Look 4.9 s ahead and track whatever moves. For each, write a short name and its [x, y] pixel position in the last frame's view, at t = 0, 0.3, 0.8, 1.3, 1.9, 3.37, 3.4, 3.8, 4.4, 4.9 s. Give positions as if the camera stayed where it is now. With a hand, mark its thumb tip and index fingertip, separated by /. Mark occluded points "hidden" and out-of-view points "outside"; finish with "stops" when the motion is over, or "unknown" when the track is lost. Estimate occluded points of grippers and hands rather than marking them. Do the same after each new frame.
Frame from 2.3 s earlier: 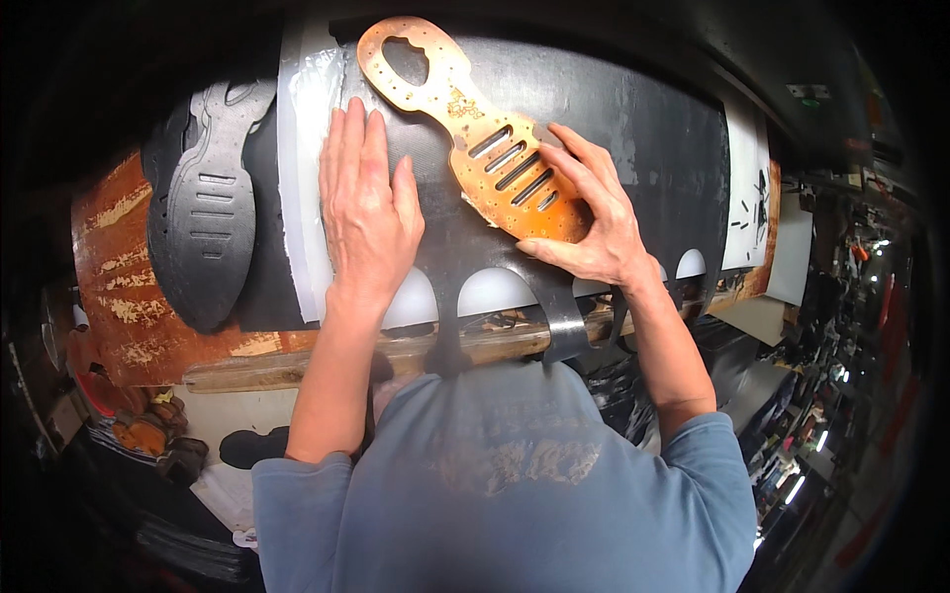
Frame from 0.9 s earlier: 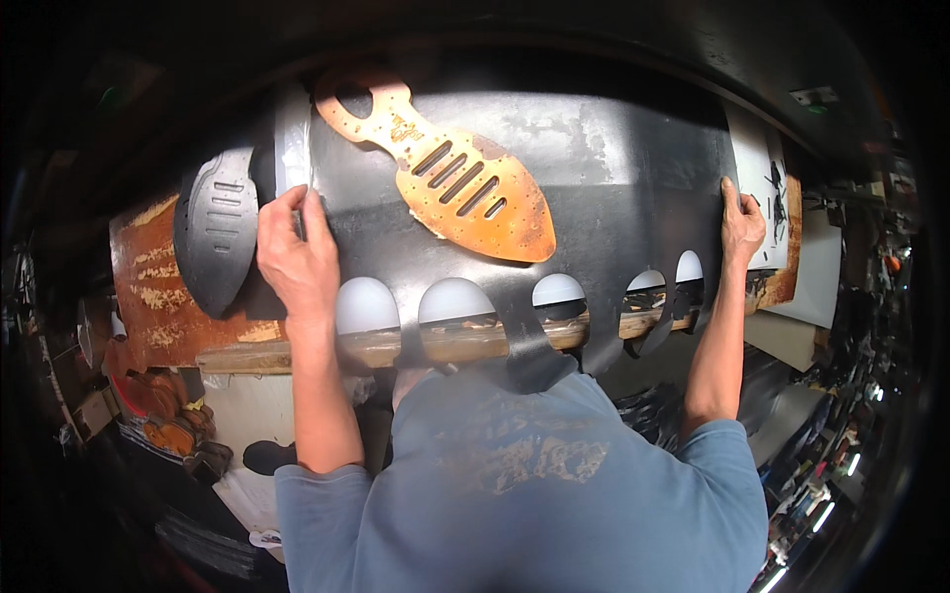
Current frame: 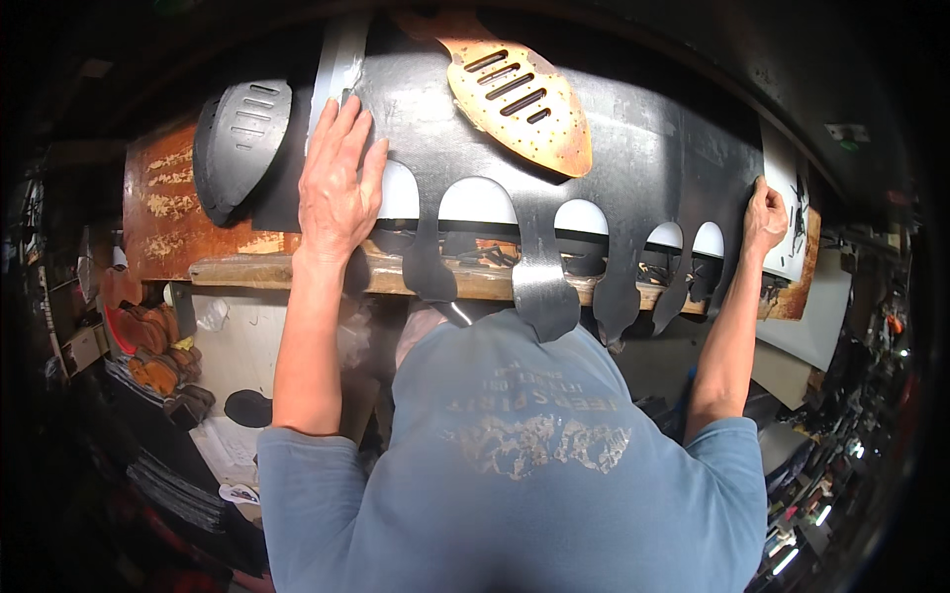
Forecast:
black rubber sheet with cutouts: [549, 170] [548, 169] [543, 166] [540, 160] [543, 170] [579, 175] [582, 173] [598, 186] [597, 184] [558, 159]
white cutting board: [557, 148] [556, 147] [551, 162] [554, 190] [574, 199] [574, 198] [574, 198] [574, 198] [574, 198] [567, 189]
worn orange-brown sliding tray: [482, 270] [480, 267] [480, 263] [477, 258] [495, 255] [535, 251] [537, 249] [566, 251] [546, 254] [517, 251]
left hand: [376, 145]/[365, 116] [371, 137]/[366, 112] [364, 133]/[357, 109] [356, 121]/[351, 119] [443, 239]/[428, 245] [428, 225]/[417, 239] [427, 225]/[416, 239] [422, 222]/[410, 234] [430, 221]/[415, 234] [434, 227]/[417, 237]
right hand: [758, 176]/[759, 189] [757, 174]/[759, 184] [636, 213]/[664, 177] [647, 188]/[671, 169] [662, 172]/[674, 159] [831, 225]/[814, 222] [828, 228]/[810, 224] [846, 243]/[831, 234] [693, 228]/[693, 251] [693, 237]/[693, 249]

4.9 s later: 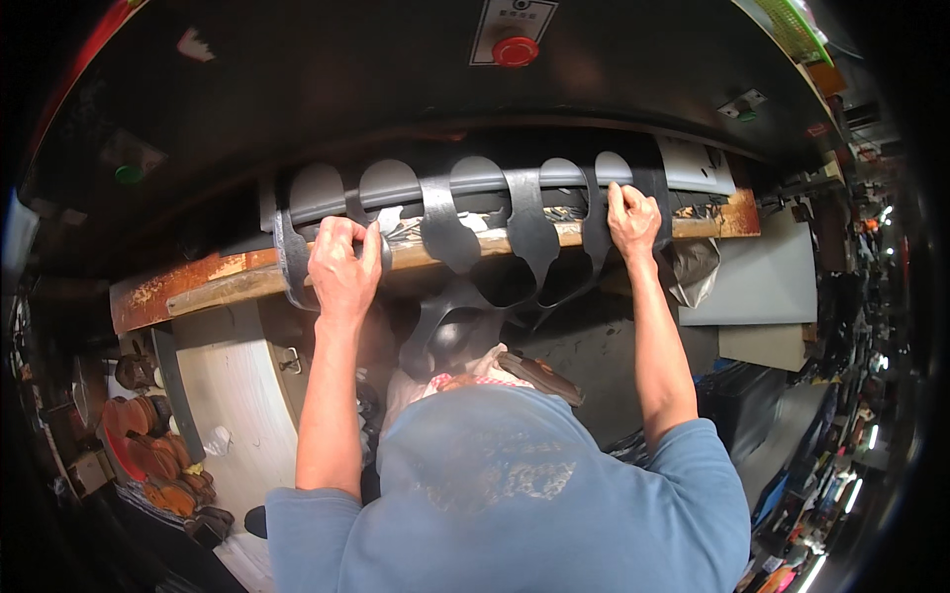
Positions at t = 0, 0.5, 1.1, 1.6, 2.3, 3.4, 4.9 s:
orange sole-shaped cutting die: [433, 134] [433, 134] [434, 109] [591, 42] [490, 130] [513, 129] [490, 110]
black rubber sheet with cutouts: [468, 160] [473, 193] [484, 176] [484, 155] [476, 186] stops
black slotted rubber sole piece: hidden hidden hidden [551, 31] [464, 112] [234, 148] [224, 170]
white cutting board: [478, 175] [482, 175] [478, 149] stops
worn orange-brown sliding tray: [453, 246] [411, 251] stops
left hand: [372, 228]/[358, 237] [375, 227]/[369, 237] [347, 98]/[326, 66] [345, 96]/[334, 76] [450, 178]/[450, 153] [222, 184]/[197, 162] [359, 174]/[368, 161]
right hand: [612, 192]/[616, 203] [530, 150]/[546, 130] [440, 131]/[431, 81] [588, 65]/[565, 41] [499, 127]/[488, 106] [498, 178]/[514, 115] [526, 175]/[545, 113]

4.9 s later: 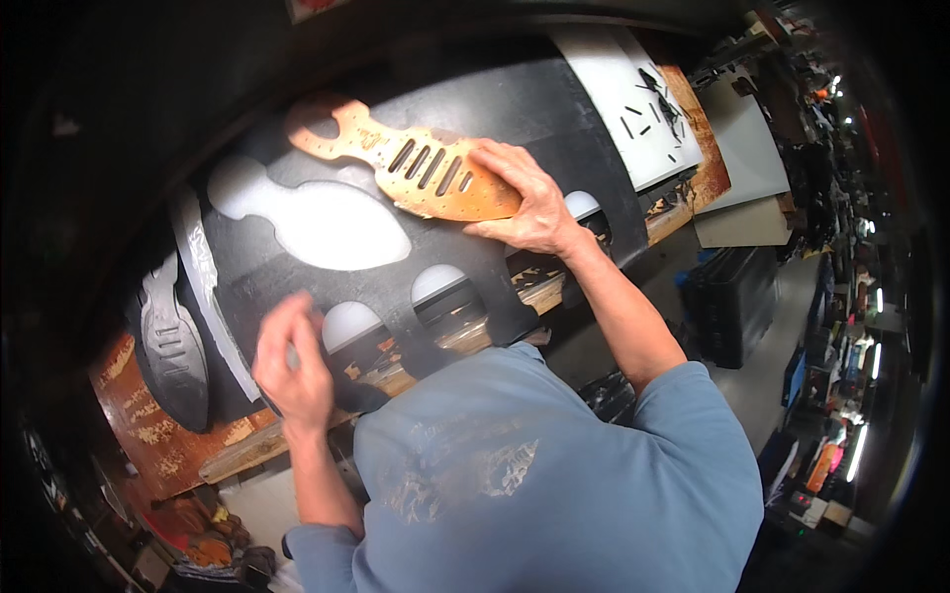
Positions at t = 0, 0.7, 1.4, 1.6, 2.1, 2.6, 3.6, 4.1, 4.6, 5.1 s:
orange sole-shaped cutting die: [408, 160] [453, 193] [453, 193] [453, 193] [453, 193] [418, 162] [531, 61] [471, 150] [477, 142] [464, 153]
black rubber sheet with cutouts: [438, 230] [434, 224] [424, 236] [427, 242] [432, 222] [422, 231] [412, 201] [400, 199] stops
black slotted rubber sole piece: hidden hidden hidden hidden hidden hidden [522, 81] [455, 162] [263, 255] [180, 323]
white cutting board: [438, 208] [474, 220] [496, 226] [496, 226] [492, 224] [435, 211] [406, 184] stops
worn orange-brown sliding tray: [453, 334] [479, 305] [488, 268] [486, 267] [459, 288] [453, 319] [464, 356] stops
left hand: [303, 320]/[305, 301] [383, 337]/[376, 347] [369, 324]/[361, 338] [369, 322]/[358, 336] [382, 329]/[372, 344] [401, 336]/[391, 350] [323, 172]/[294, 152] [517, 276]/[481, 208] [241, 343]/[240, 326] [182, 388]/[159, 386]
right hand: [472, 230]/[474, 151] [640, 104]/[636, 111] [592, 191]/[599, 200] [579, 208]/[589, 213] [583, 219]/[596, 228] [454, 223]/[440, 142] [585, 136]/[538, 77] [510, 209]/[475, 149] [521, 219]/[490, 147] [497, 233]/[473, 164]

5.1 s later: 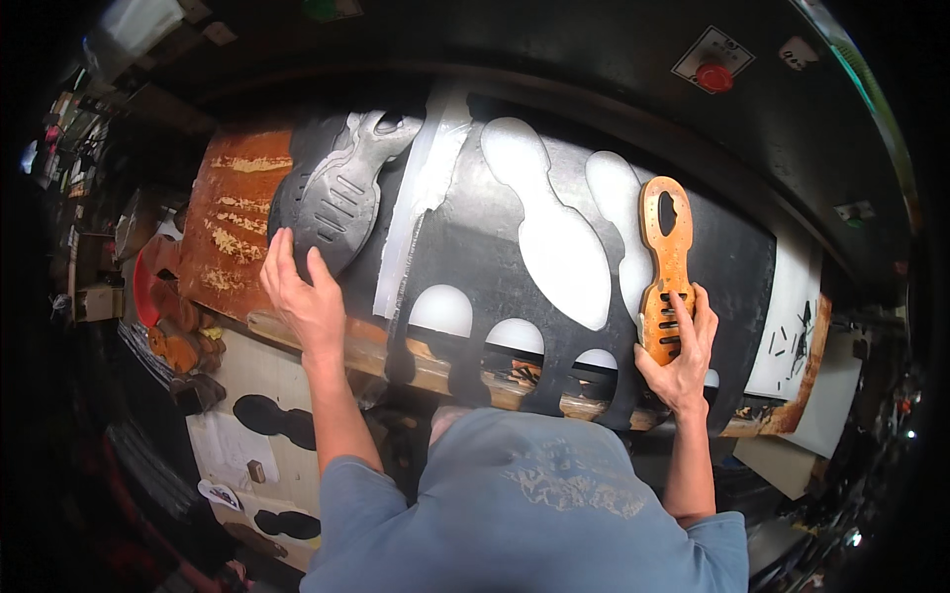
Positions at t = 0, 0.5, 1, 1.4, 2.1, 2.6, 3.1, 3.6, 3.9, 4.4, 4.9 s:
orange sole-shaped cutting die: [667, 274] [654, 270] [702, 263] [682, 265] [686, 269] [702, 296] [702, 296] [702, 296] [702, 296] [682, 262] [739, 269]
black rubber sheet with cutouts: [594, 252] [608, 300] [622, 302] [623, 301] [618, 322] [616, 332] [615, 354] [617, 351] [628, 340] [642, 317] [631, 295]
black slotted rubber sole piece: [341, 190] [312, 201] stops
white cutting board: [594, 252] [594, 252] [594, 252] [594, 252] [660, 308] [646, 348] [650, 350] [642, 337] [646, 302] [640, 288] [640, 288]
worn orange-brown sliding tray: [505, 385] [505, 385] [505, 385] [505, 385] [565, 379] [593, 348] [606, 361] [611, 371] [602, 388] [600, 401] [600, 401]
left hand: [312, 248]/[291, 228] [563, 248]/[560, 199] [540, 240]/[544, 199] [531, 235]/[540, 198] [577, 382]/[576, 389] [573, 359]/[561, 368] [580, 358]/[561, 365] [587, 367]/[566, 374] [589, 383]/[570, 389] [635, 263]/[637, 249] [633, 210]/[638, 176]
right hand: [644, 349]/[671, 293] [636, 348]/[663, 292] [706, 340]/[720, 286] [693, 334]/[709, 282] [697, 348]/[738, 310] [817, 335]/[815, 333] [722, 374]/[723, 381] [723, 375]/[723, 379] [723, 382]/[729, 381] [688, 338]/[716, 280] [756, 360]/[755, 296]

